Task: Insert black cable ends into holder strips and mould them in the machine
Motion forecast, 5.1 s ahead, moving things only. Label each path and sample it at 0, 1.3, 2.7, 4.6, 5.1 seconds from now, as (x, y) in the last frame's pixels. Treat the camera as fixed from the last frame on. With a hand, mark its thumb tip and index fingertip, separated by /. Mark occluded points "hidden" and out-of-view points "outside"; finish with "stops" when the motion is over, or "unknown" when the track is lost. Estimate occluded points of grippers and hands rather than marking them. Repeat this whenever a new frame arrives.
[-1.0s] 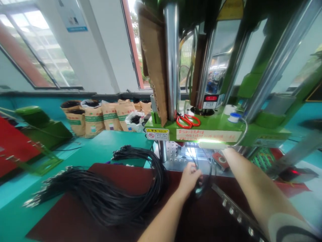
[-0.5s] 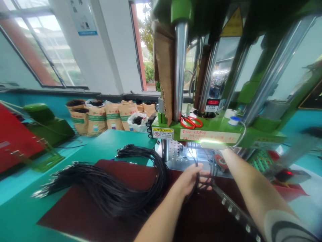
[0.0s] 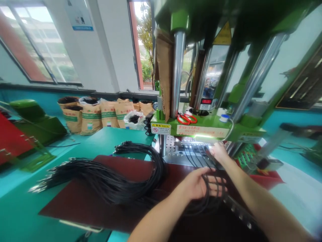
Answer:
metal holder strip: (238, 212) (238, 212) (232, 198) hidden hidden
metal holder strip: (196, 149) (199, 155) (214, 170) stops
bunch of black cables with moulded ends: (210, 187) (209, 225) hidden hidden hidden
small bunch of black cables: hidden (224, 228) (235, 235) (195, 168) (196, 170)
left hand: (209, 168)/(216, 172) (221, 220)/(228, 239) (200, 236)/(195, 230) (186, 147)/(183, 144) (185, 145)/(184, 144)
right hand: (211, 136)/(209, 140) (221, 154)/(219, 158) (258, 215)/(248, 211) (203, 147)/(204, 148) (203, 147)/(203, 148)

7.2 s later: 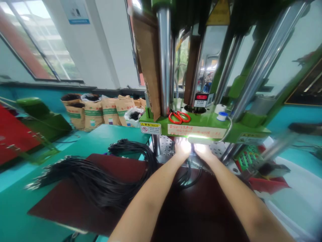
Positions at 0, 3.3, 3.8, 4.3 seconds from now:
left hand: (190, 142)/(189, 139) (133, 229)/(129, 219) (132, 229)/(129, 219) (132, 232)/(128, 220)

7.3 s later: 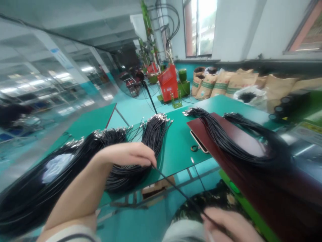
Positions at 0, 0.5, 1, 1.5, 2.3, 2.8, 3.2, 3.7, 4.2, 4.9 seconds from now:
single black cable: (179, 190) (185, 131) (204, 154) hidden hidden hidden hidden hidden hidden hidden
left hand: (153, 163)/(156, 170) (177, 120)/(176, 122) (202, 123)/(202, 121) (285, 228)/outside outside outside outside unknown

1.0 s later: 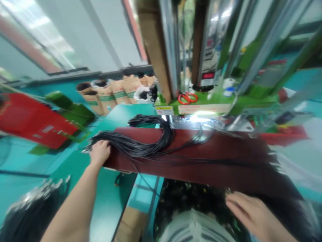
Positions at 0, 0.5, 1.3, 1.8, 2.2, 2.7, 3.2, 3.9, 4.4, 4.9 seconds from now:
metal holder strip: (229, 133) (229, 133) (229, 133) (229, 133) (229, 133) (229, 133) (229, 133) (218, 134) (232, 156) (234, 157)
bunch of black cables with metal tips: (241, 162) (241, 162) (241, 162) (239, 163) (241, 161) (241, 190) (227, 185) (212, 165) (224, 170) (230, 172)
left hand: (109, 146)/(110, 143) (181, 175)/(188, 172) (195, 158)/(205, 156) (212, 162)/(213, 164) (217, 162)/(220, 159) (239, 224)/(231, 213) (230, 177)/(230, 184) (218, 160)/(216, 165) (232, 169)/(230, 172) (239, 175)/(237, 177)
right hand: (229, 204)/(225, 202) (218, 214)/(217, 218) (260, 173)/(253, 172) (251, 186)/(240, 181) (241, 167)/(233, 163) (226, 185)/(214, 183) (226, 164)/(209, 161) (234, 145)/(229, 142) (242, 164)/(235, 167) (245, 166)/(233, 160)

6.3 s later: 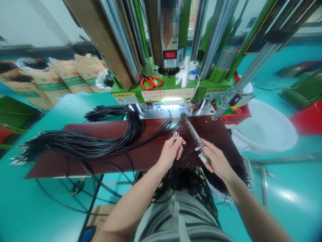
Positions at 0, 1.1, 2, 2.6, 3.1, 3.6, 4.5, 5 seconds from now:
metal holder strip: (195, 137) (193, 137) (190, 140) (190, 140) (188, 140) (187, 140) (184, 144) (194, 136)
bunch of black cables with metal tips: (176, 147) (183, 154) (182, 153) (183, 154) (181, 155) (182, 155) (180, 157) (186, 149)
right hand: (203, 146)/(198, 139) (202, 148)/(197, 140) (200, 150)/(195, 143) (200, 150)/(196, 142) (200, 151)/(195, 143) (198, 152)/(194, 144) (196, 154)/(192, 145) (203, 145)/(200, 140)

